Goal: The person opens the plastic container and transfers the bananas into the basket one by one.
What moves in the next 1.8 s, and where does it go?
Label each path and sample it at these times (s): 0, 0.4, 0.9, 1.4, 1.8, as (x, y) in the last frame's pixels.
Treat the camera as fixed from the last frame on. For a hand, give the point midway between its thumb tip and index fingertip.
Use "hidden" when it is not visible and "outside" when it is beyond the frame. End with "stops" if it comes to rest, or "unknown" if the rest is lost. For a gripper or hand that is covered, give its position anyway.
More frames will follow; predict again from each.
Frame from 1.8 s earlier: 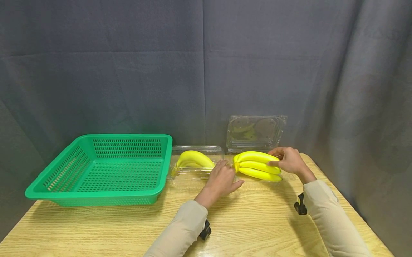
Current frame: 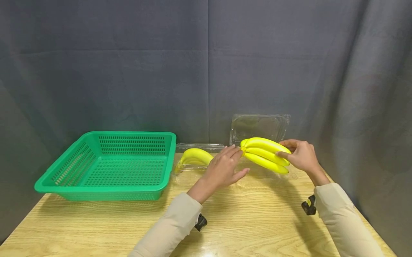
bunch of yellow bananas: (266, 154) (266, 150) (262, 145) (250, 140) (237, 135)
left hand: (244, 158) (238, 155) (229, 148) (215, 143) (197, 135)
right hand: (275, 148) (275, 145) (272, 140) (261, 135) (250, 130)

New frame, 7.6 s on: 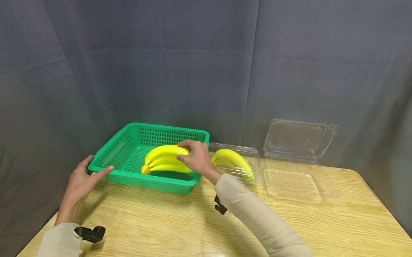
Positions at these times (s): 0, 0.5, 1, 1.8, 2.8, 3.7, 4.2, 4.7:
right hand: (179, 149) (178, 150) (177, 152) (178, 154) (176, 157) (176, 162) stops

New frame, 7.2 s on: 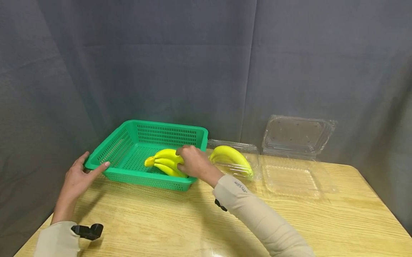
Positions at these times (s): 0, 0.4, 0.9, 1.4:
left hand: (104, 155) (102, 148) (103, 140) (108, 131)
right hand: (180, 157) (177, 149) (175, 144) (178, 139)

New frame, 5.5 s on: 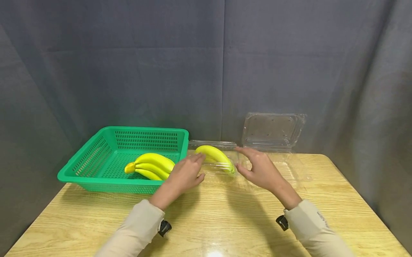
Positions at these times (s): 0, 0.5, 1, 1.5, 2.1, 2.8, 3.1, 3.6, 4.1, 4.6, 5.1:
clear plastic clamshell container: (213, 161) (212, 161) (212, 161) (215, 162) (220, 163) (221, 163) (222, 164) stops
left hand: (205, 163) (204, 164) (204, 167) (206, 170) (211, 171) (204, 171) (204, 172) (207, 170) (200, 170) stops
right hand: (234, 155) (230, 163) (230, 166) (232, 169) (237, 170) (241, 168) (243, 169) (246, 169) (252, 171) (253, 175) (254, 177)

